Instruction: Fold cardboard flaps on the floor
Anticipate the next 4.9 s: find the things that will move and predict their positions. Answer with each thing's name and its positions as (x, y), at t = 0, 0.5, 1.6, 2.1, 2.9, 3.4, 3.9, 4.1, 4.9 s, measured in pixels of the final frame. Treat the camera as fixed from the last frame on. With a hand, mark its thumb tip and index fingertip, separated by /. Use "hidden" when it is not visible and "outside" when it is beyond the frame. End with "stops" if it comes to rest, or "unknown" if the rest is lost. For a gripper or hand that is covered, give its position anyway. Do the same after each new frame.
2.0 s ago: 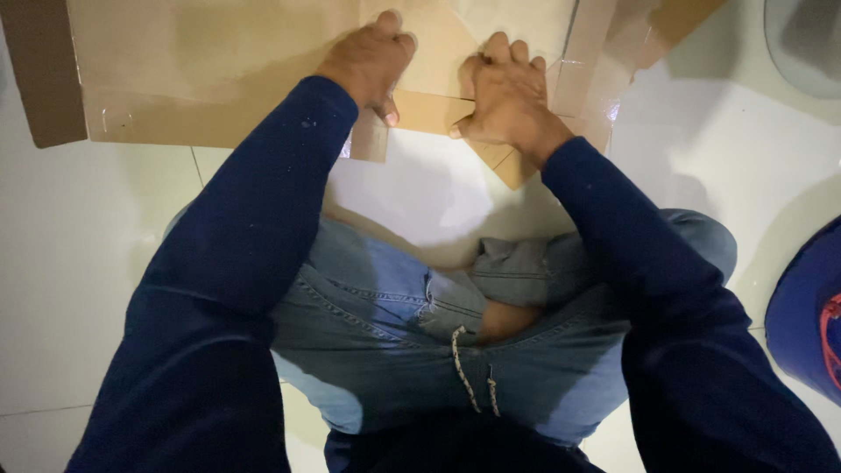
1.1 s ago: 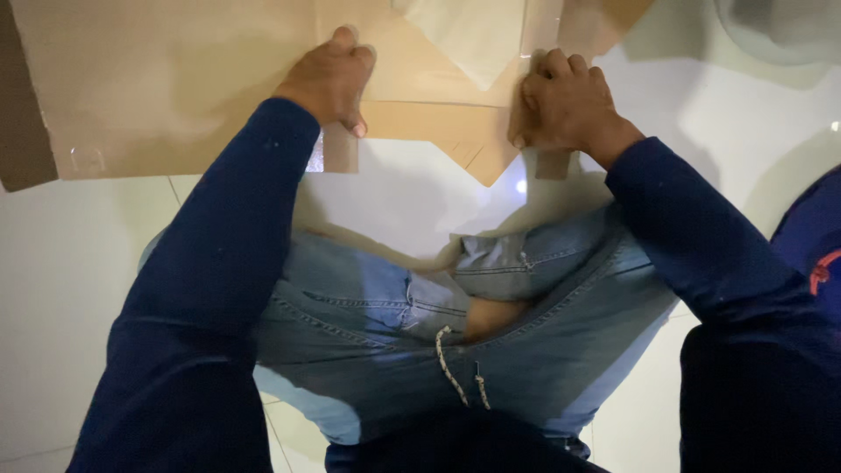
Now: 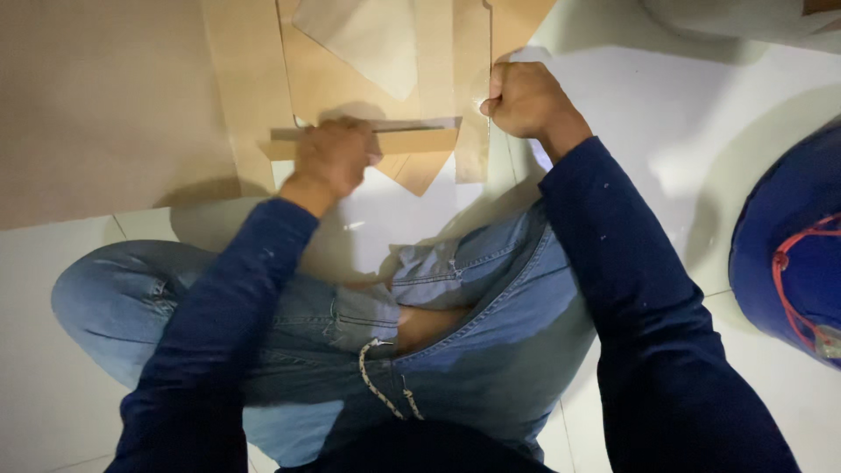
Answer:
brown cardboard box with clear window lid: (243, 89) (212, 100) (201, 108) stops
left hand: (360, 160)/(368, 147) (338, 153)/(349, 133) (377, 139)/(414, 102) (385, 139)/(417, 101) (390, 136)/(425, 102) stops
right hand: (490, 103)/(497, 105) (469, 81)/(470, 80) (459, 150)/(428, 89) (464, 143)/(429, 92) (442, 73)/(465, 76) (450, 97)/(468, 68) (440, 102)/(465, 71) (451, 99)/(466, 70) (452, 100)/(466, 63)

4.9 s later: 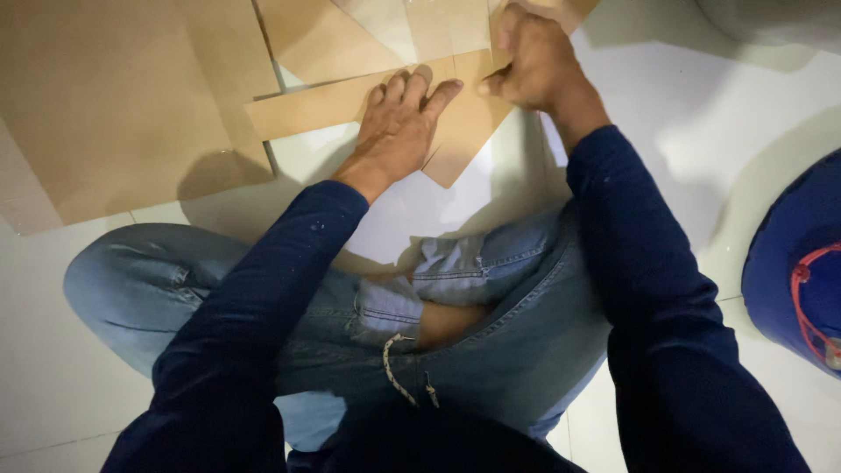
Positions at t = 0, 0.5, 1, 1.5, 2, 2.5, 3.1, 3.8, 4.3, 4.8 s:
brown cardboard box with clear window lid: (223, 84) (226, 87) (228, 79) (330, 47) (363, 45) (362, 43) (364, 48) (372, 47) stops
left hand: (423, 119)/(456, 84) (423, 123)/(455, 100) (415, 123)/(446, 93) (363, 153)/(399, 111) (305, 146)/(321, 133) (323, 133)/(366, 110) (375, 109)/(361, 103) (387, 116)/(353, 77) (384, 116)/(363, 84) (352, 107)/(368, 89)
right hand: (487, 89)/(507, 50) (526, 72)/(512, 48) (468, 59)/(504, 61) (613, 8)/(617, 14) (588, 22)/outside (399, 154)/(391, 109) (380, 81)/(405, 76) (402, 102)/(419, 68) (408, 107)/(422, 78) (386, 111)/(413, 67)

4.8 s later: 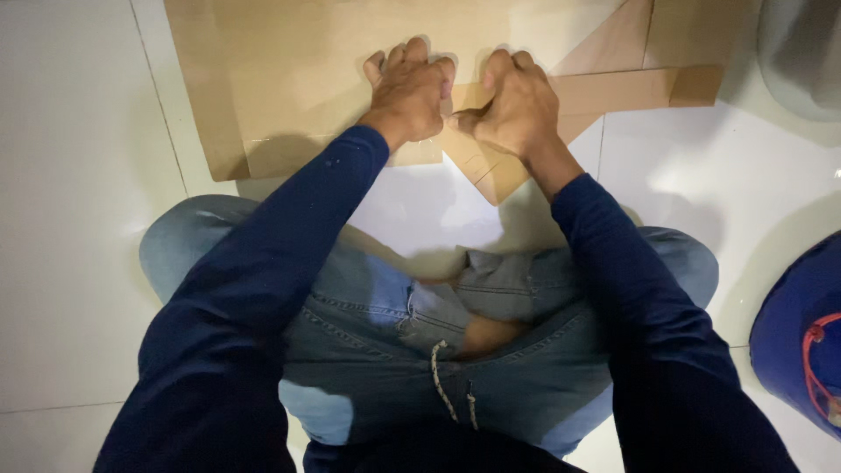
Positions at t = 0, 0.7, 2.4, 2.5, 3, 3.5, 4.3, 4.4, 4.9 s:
brown cardboard box with clear window lid: (460, 60) (462, 59) (625, 63) (624, 68) (621, 74) (617, 76) stops
left hand: (425, 115)/(444, 100) (427, 128)/(444, 94) (453, 144)/(477, 99) (455, 119)/(466, 96) (419, 120)/(440, 107) (415, 116)/(430, 111) (445, 67)/(465, 17) (452, 72)/(470, 12) (503, 100)/(508, 53)
right hand: (459, 124)/(493, 88) (476, 116)/(496, 88) unknown

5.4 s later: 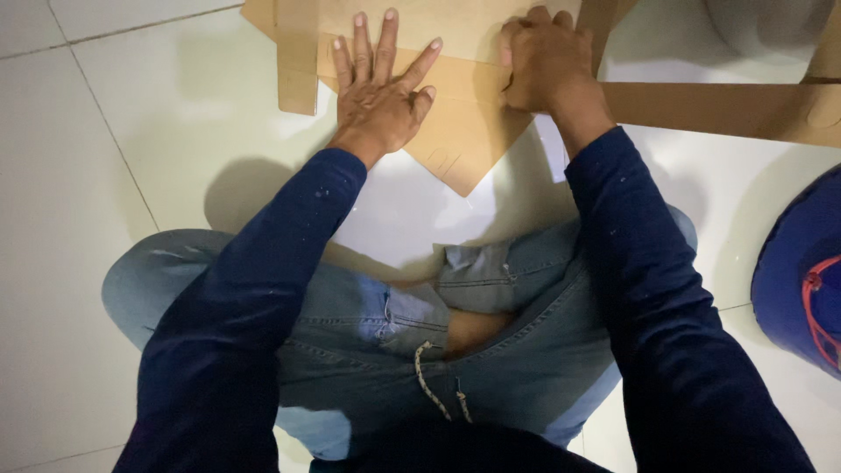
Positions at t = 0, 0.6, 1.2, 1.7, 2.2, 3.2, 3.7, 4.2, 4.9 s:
brown cardboard box with clear window lid: (565, 55) (569, 56) (564, 56) (565, 55) (567, 43) (565, 32) (609, 12) (595, 26) (589, 31)
left hand: (432, 92)/(439, 43) (435, 90)/(440, 44) (433, 91)/(439, 44) (449, 93)/(441, 37) (394, 87)/(376, 11) (320, 73)/outside (399, 72)/(373, 70) (397, 88)/(390, 70) (387, 91)/(398, 83)
right hand: (507, 101)/(510, 62) (525, 116)/(533, 112) (521, 102)/(531, 90) (472, 101)/(486, 88) (472, 104)/(490, 86) (503, 79)/(501, 64) (592, 65)/(614, 44) (435, 149)/(440, 102) (424, 135)/(432, 115)

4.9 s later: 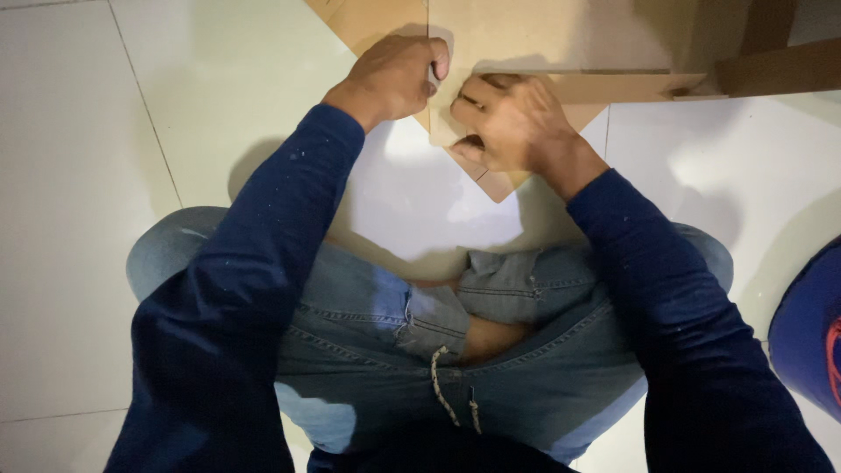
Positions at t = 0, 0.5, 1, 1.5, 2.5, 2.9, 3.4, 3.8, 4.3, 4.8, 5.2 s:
brown cardboard box with clear window lid: (650, 50) (646, 48) (645, 49) (643, 47) (651, 51) (685, 30) outside outside (623, 43) (644, 83) (510, 147)
left hand: (426, 86)/(439, 80) (457, 102)/(436, 76) (454, 96)/(418, 56) (458, 96)/(422, 68) (448, 88)/(421, 46) (450, 78)/(432, 52) (448, 96)/(431, 1) (315, 45)/(313, 5) (312, 111)/(295, 90) outside (303, 64)/(317, 37)
right hand: (461, 137)/(474, 118) (470, 83)/(497, 72) (466, 91)/(502, 79) (472, 98)/(500, 88) (453, 94)/(459, 74) (451, 97)/(466, 79) (439, 90)/(444, 76) outside outside outside (726, 48)/outside

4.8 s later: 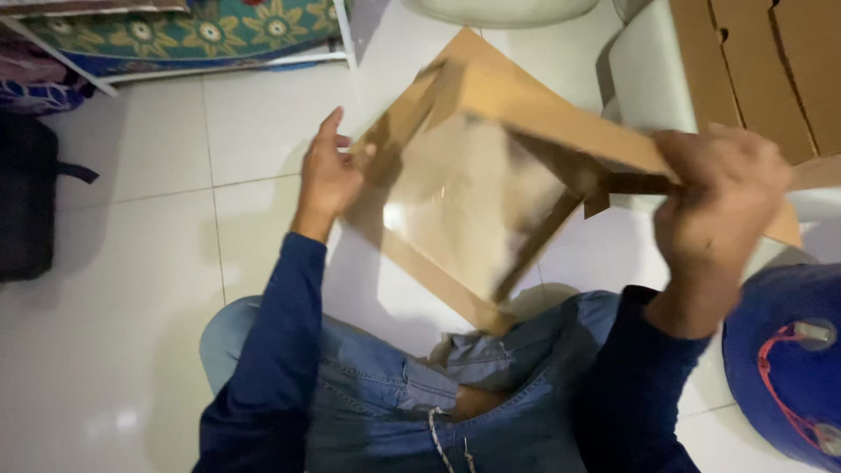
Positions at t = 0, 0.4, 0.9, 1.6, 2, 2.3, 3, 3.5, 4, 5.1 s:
brown cardboard box with clear window lid: (506, 184) (439, 207) (425, 173) (426, 178) (407, 171) (395, 171) (393, 170) (385, 170) (387, 172) (399, 155)
left hand: (368, 148)/(335, 111) (347, 176)/(350, 172) (394, 102)/(393, 111) (369, 106)/(397, 117) (453, 127)/(467, 144) (427, 148)/(432, 158) (499, 178)/(471, 177) (457, 186)/(460, 192) (491, 181)/(496, 187) (480, 170)/(476, 175)
right hand: (685, 184)/(656, 140) (511, 158)/(488, 141) (510, 179)/(586, 107) (507, 140)/(567, 109) (498, 147)/(493, 114) (491, 153)/(481, 130) (477, 163)/(479, 160) (493, 159)/(491, 157) (505, 150)/(515, 139) (509, 166)/(516, 159)

